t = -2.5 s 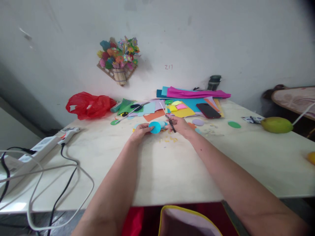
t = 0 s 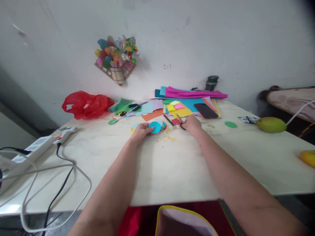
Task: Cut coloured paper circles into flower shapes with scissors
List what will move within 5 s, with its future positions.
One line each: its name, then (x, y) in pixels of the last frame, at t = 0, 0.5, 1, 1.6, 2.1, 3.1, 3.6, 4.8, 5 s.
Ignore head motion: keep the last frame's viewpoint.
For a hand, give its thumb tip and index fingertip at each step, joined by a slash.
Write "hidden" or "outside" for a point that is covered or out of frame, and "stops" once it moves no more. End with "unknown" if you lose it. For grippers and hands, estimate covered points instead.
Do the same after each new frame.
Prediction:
blue paper circle: (155, 128) (157, 130) (157, 133) (156, 136) stops
black pen: (168, 120) (168, 119) (166, 113) (174, 117) (172, 122) stops
left hand: (156, 128)/(154, 129) (158, 128)/(154, 132) (158, 133)/(155, 132) (155, 134)/(153, 134) stops
right hand: (182, 125)/(185, 124) (169, 123)/(172, 124) (169, 120)/(168, 120) (162, 126)/(163, 126) (161, 129)/(162, 128) stops

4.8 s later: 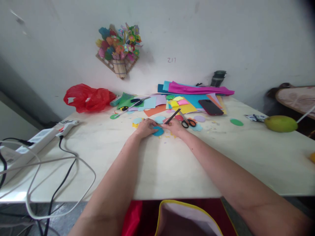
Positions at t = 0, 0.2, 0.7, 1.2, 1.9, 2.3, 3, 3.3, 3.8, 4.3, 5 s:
black pen: (173, 117) (173, 117) (177, 115) (182, 116) (181, 114) (180, 119) (176, 122) (176, 122) (175, 122) (180, 114) (175, 113)
left hand: (157, 130)/(157, 127) (157, 130)/(157, 127) (157, 129)/(155, 128) (160, 126)/(155, 126) (159, 126)/(154, 126) (159, 127)/(155, 127) (150, 114)/(156, 125) (151, 114)/(156, 125) (159, 126)/(157, 127) (159, 125)/(157, 126) (158, 123)/(156, 127)
right hand: (162, 125)/(163, 125) (162, 125)/(163, 124) (164, 121)/(165, 122) (167, 117)/(167, 117) (167, 117)/(167, 118) (166, 117)/(165, 117) (163, 122)/(163, 121) (164, 121)/(164, 120) (163, 123)/(163, 121) (166, 116)/(165, 119) (163, 120)/(163, 124)

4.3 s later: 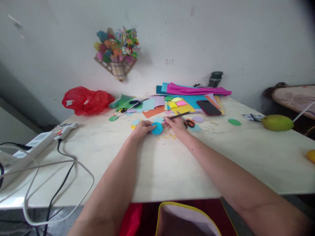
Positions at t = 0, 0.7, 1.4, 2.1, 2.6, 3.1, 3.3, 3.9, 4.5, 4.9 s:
black pen: (179, 115) (174, 115) (176, 117) (173, 118) stops
right hand: (165, 118)/(163, 120) (161, 122)/(161, 125) (163, 123)/(164, 123) (162, 125)/(162, 126) stops

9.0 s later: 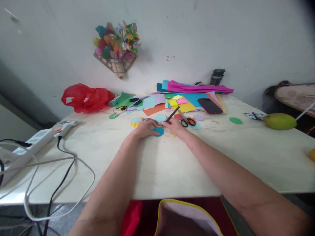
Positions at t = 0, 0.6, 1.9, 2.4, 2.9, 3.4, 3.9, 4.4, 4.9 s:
black pen: (173, 115) (172, 115) (176, 113) (174, 122) (171, 124) (172, 124) (178, 115) (176, 115) (175, 115)
left hand: (159, 135)/(156, 128) (159, 135)/(156, 128) (158, 135)/(155, 125) (159, 135)/(154, 130) (160, 135)/(155, 128) (158, 133)/(155, 126) (158, 132)/(158, 127) (158, 128)/(159, 125) (161, 134)/(160, 127)
right hand: (161, 123)/(162, 124) (160, 123)/(161, 125) (163, 118)/(163, 121) (166, 121)/(163, 119) (163, 127)/(161, 123) (165, 125)/(163, 124) (167, 116)/(165, 119) (164, 122)/(164, 122) (164, 123)/(164, 123)

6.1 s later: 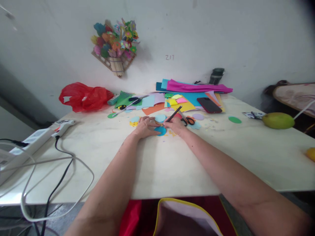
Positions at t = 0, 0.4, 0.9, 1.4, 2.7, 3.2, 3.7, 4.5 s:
blue paper circle: (160, 131) (160, 131) (160, 131) (160, 131) (158, 121) (154, 118) (154, 118) (157, 123)
black-handled scissors: (187, 120) (187, 120) (187, 120) (187, 120) (180, 113) (183, 116) (178, 113) (168, 117)
left hand: (160, 134)/(159, 126) (160, 134)/(159, 126) (159, 134)/(158, 126) (159, 134)/(159, 126) (158, 121)/(153, 122) (153, 117)/(149, 121) (153, 116)/(149, 119) (160, 124)/(159, 124)
right hand: (163, 124)/(163, 124) (163, 124)/(163, 124) (163, 124)/(163, 124) (164, 123)/(163, 123) (179, 116)/(181, 114) (185, 120)/(185, 117) (175, 113)/(175, 112) (162, 121)/(164, 114)

